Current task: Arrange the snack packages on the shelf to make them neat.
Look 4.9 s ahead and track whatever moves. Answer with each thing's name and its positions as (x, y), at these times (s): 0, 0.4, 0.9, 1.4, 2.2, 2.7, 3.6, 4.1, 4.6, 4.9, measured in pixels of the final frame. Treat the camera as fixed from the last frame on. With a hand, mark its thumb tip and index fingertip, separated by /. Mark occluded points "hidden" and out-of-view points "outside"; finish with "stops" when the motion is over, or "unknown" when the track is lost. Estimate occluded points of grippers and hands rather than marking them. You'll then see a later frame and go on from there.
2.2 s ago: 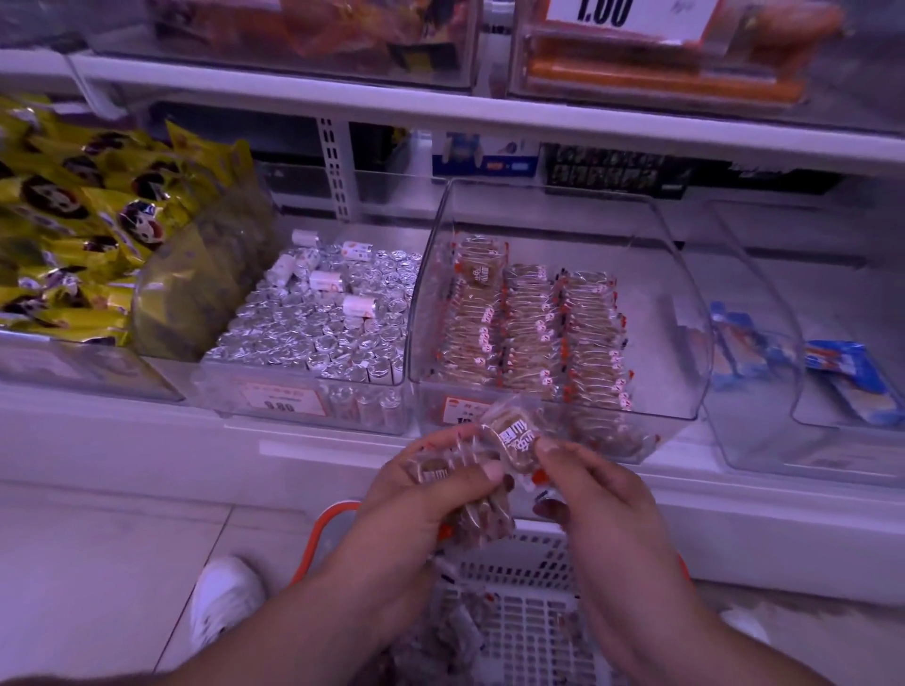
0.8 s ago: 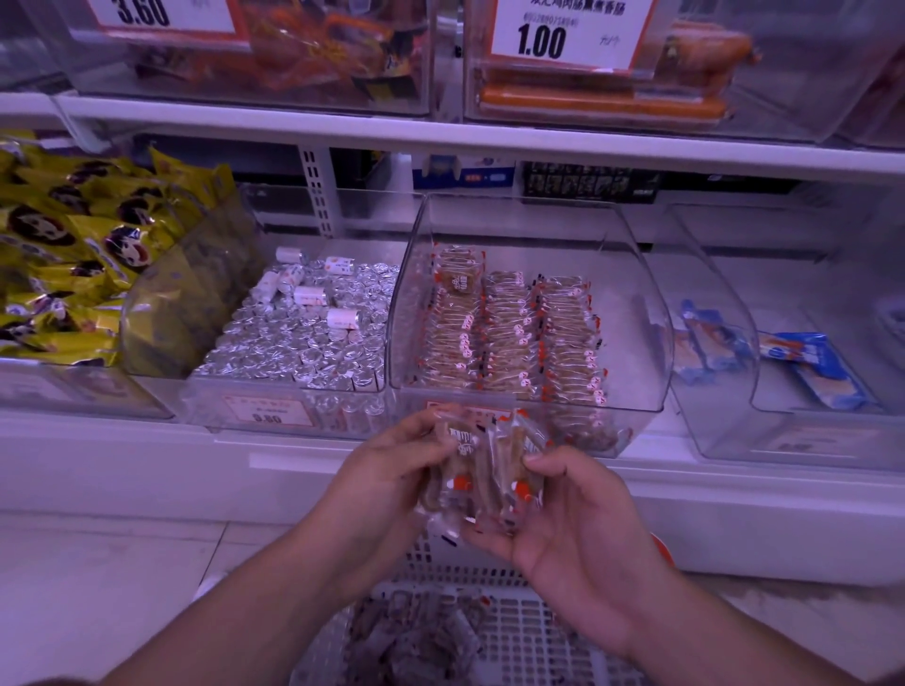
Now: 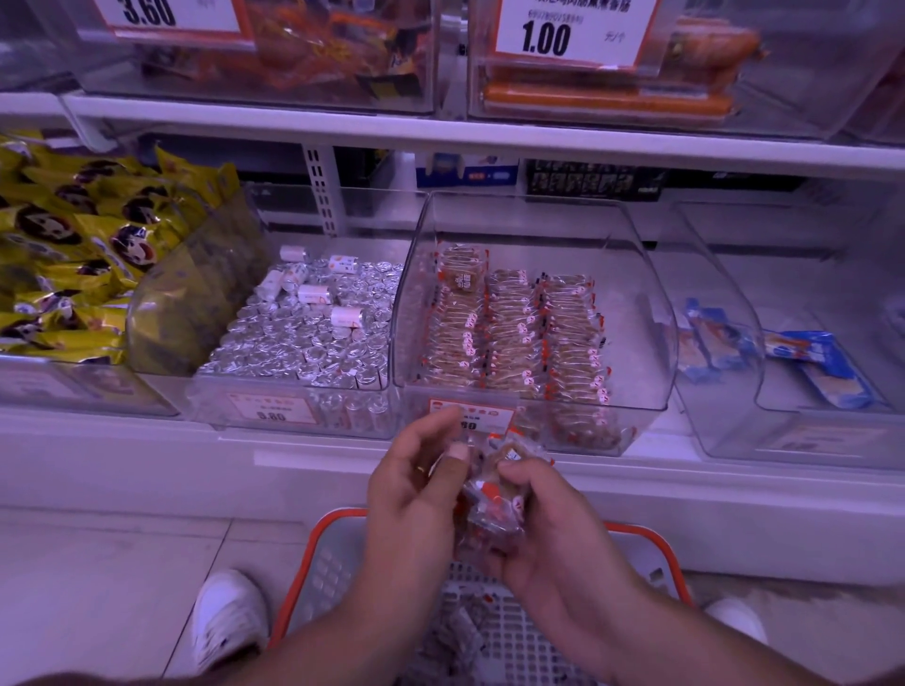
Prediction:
bunch of clear-wrapped brown snack packets: (491, 488) (504, 450) (457, 275) (459, 280) (463, 275) stops
left hand: (459, 450)/(463, 413) (463, 419)/(477, 365) (372, 324)/(373, 291) (372, 341)/(371, 305) (378, 346)/(381, 312) (377, 348)/(386, 315) (377, 355)/(391, 327) (377, 354)/(391, 325) (361, 384)/(391, 353) (381, 653)/(391, 624)
right hand: (491, 471)/(448, 464) (496, 447)/(453, 416) (447, 299)/(449, 255) (461, 311)/(453, 250) (465, 305)/(465, 257) (441, 313)/(442, 253) (455, 300)/(447, 253) (444, 317)/(446, 260) (527, 334)/(494, 325) outside

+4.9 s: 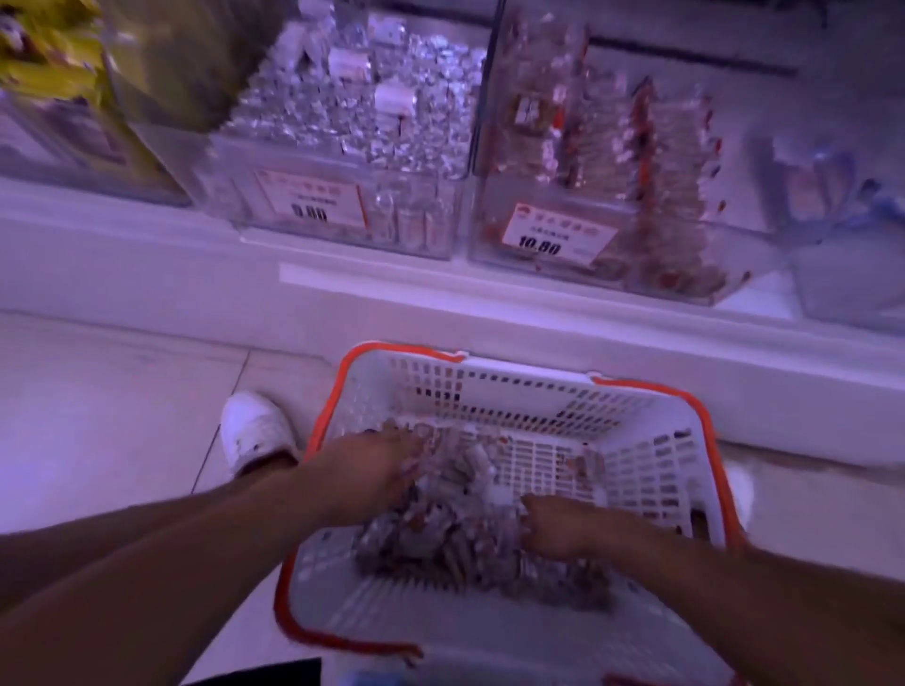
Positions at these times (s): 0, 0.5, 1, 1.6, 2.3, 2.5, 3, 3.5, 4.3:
bunch of clear-wrapped brown snack packets: hidden hidden hidden hidden (480, 455) (481, 436) (542, 357) (563, 319) (567, 316)
left hand: (417, 468)/(424, 446) (442, 519)/(448, 490) (423, 488)/(418, 487) (446, 444)/(441, 433) (470, 429)/(466, 437) (476, 410)/(481, 424) (518, 297)/(553, 330) (589, 268)/(591, 283) (568, 239)/(576, 250)
right hand: (519, 532)/(515, 511) (452, 500)/(456, 451) (449, 483)/(447, 460) (502, 448)/(517, 445) (490, 449)/(489, 449) (488, 428)/(486, 427) (562, 359)/(551, 339) (570, 314)/(582, 301) (607, 323)/(585, 279)

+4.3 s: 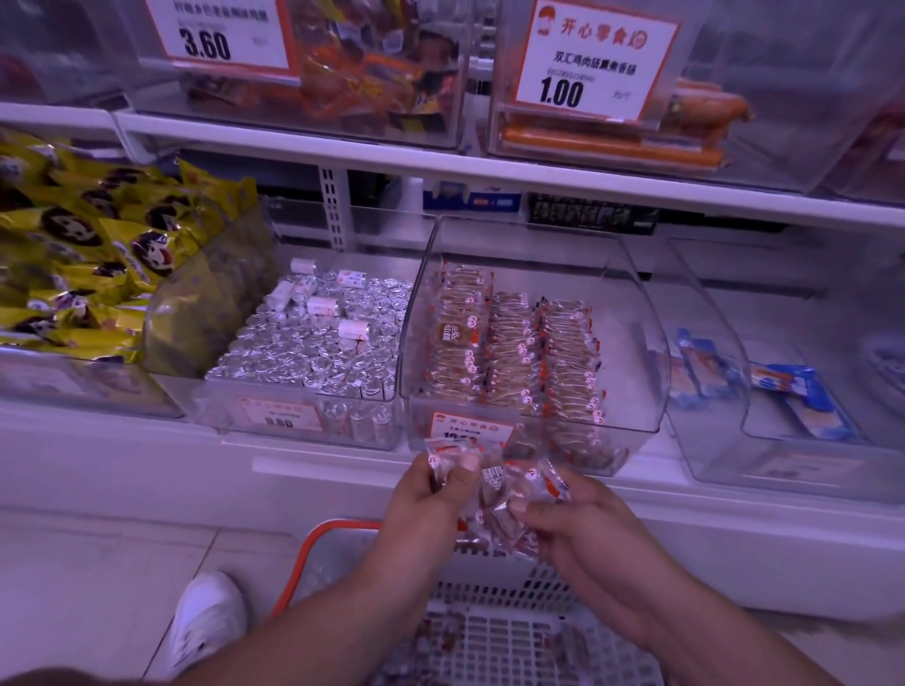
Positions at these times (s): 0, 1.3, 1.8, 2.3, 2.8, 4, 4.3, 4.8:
bunch of clear-wrapped brown snack packets: (495, 495) (484, 495) (485, 496) (461, 466) (455, 336) (460, 328) stops
left hand: (472, 444)/(483, 448) (497, 476)/(503, 469) (490, 473)/(502, 482) (491, 455)/(472, 449) (350, 310)/(357, 290) outside/(362, 668) outside outside
right hand: (508, 511)/(489, 473) (503, 491)/(472, 476) (509, 486)/(486, 490) (467, 512)/(446, 461) (451, 352)/(453, 287) outside outside outside

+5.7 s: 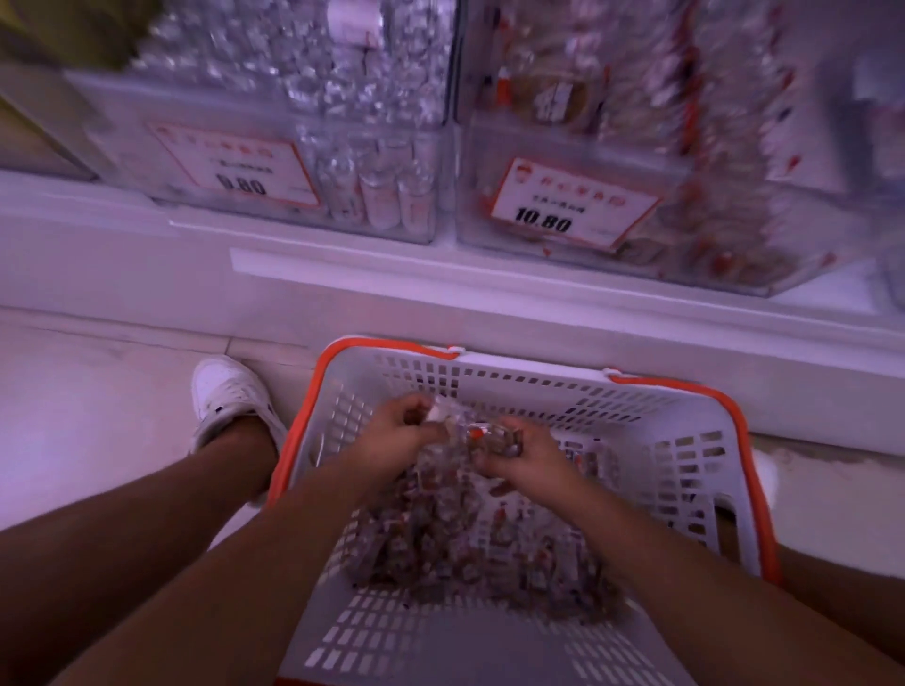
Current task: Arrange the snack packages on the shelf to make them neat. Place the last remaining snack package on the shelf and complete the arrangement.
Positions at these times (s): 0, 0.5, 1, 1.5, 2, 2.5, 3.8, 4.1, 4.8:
bunch of clear-wrapped brown snack packets: (464, 436) (558, 405) (520, 327) (600, 323) (587, 309) (643, 83) (540, 100) (520, 84) (518, 85)
left hand: (449, 433)/(445, 424) (566, 304)/(551, 320) (550, 308)/(509, 270) (620, 259)/(584, 237) (500, 256)/(537, 258) outside/(588, 11) outside (363, 19)/outside (426, 102)/(462, 60)
right hand: (477, 464)/(476, 446) (564, 413)/(500, 417) (728, 317)/(672, 269) (611, 316)/(534, 294) (605, 319)/(546, 286) (618, 181)/(573, 79) (568, 127)/(603, 63) (537, 110)/(507, 106) (518, 213)/(480, 77)

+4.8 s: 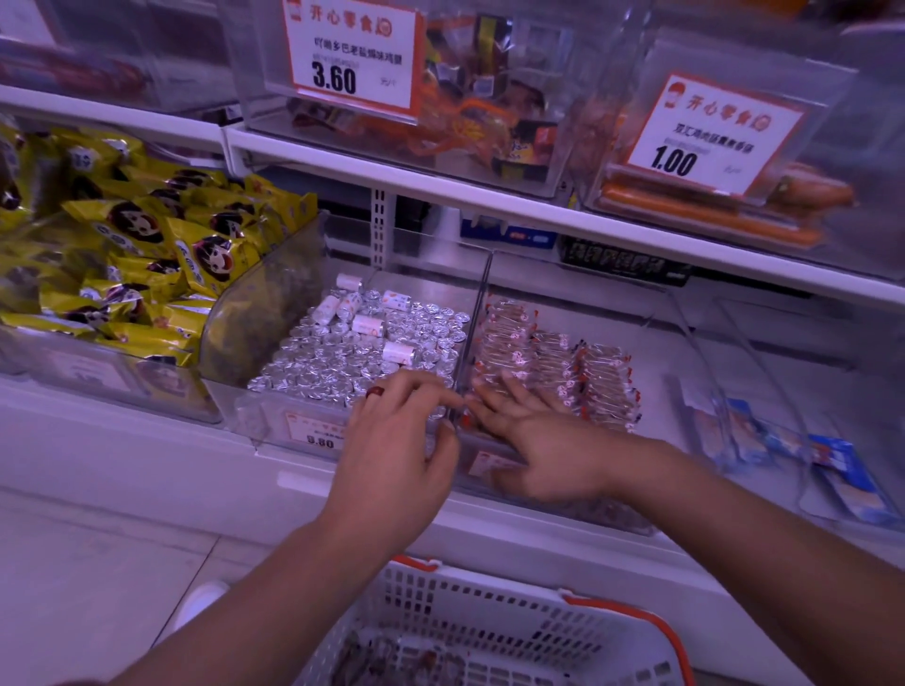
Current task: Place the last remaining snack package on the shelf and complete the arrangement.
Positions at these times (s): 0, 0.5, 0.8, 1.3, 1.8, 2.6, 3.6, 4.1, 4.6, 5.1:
bunch of clear-wrapped brown snack packets: hidden hidden hidden hidden hidden hidden outside (387, 677) (387, 676) outside
left hand: (443, 429)/(461, 408) (461, 459)/(478, 410) (464, 467)/(487, 404) (446, 474)/(471, 435) outside outside/(406, 662) outside/(407, 660) (401, 654)/(409, 649) (397, 654)/(395, 637) (392, 664)/(391, 645)
right hand: (487, 470)/(467, 392) (509, 466)/(494, 420) (498, 456)/(531, 365) (562, 435)/(561, 371) outside outside outside outside/(490, 680) (425, 662)/(438, 684) outside/(433, 677)

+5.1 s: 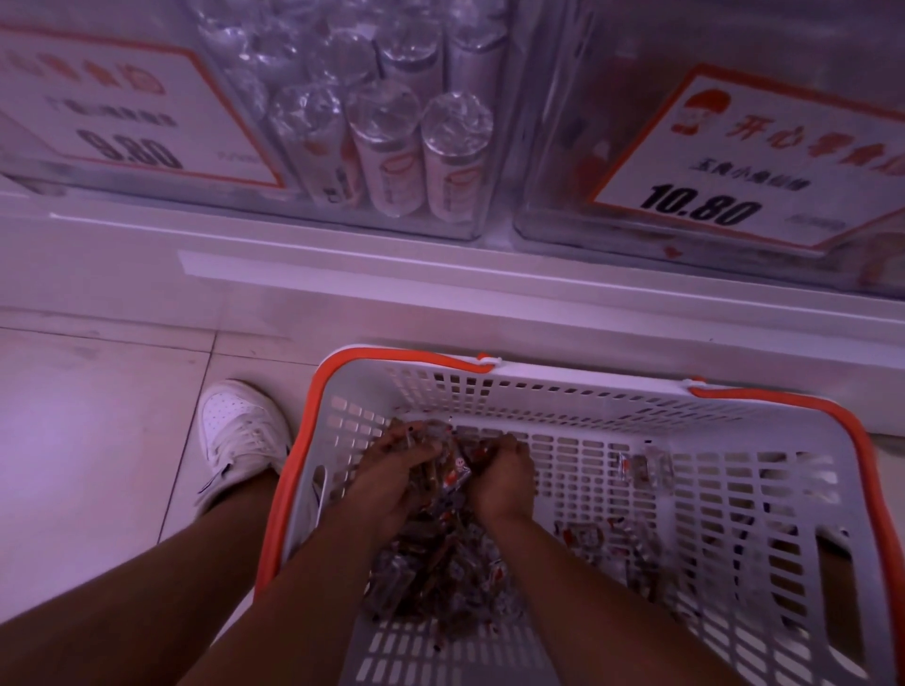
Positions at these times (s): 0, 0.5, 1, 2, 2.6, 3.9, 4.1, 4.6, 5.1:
bunch of clear-wrapped brown snack packets: (445, 467) (465, 463) outside hidden outside outside outside outside outside
left hand: (445, 454)/(441, 432) (465, 455)/(460, 421) unknown
right hand: (477, 465)/(493, 449) (476, 419)/(465, 431) outside unknown

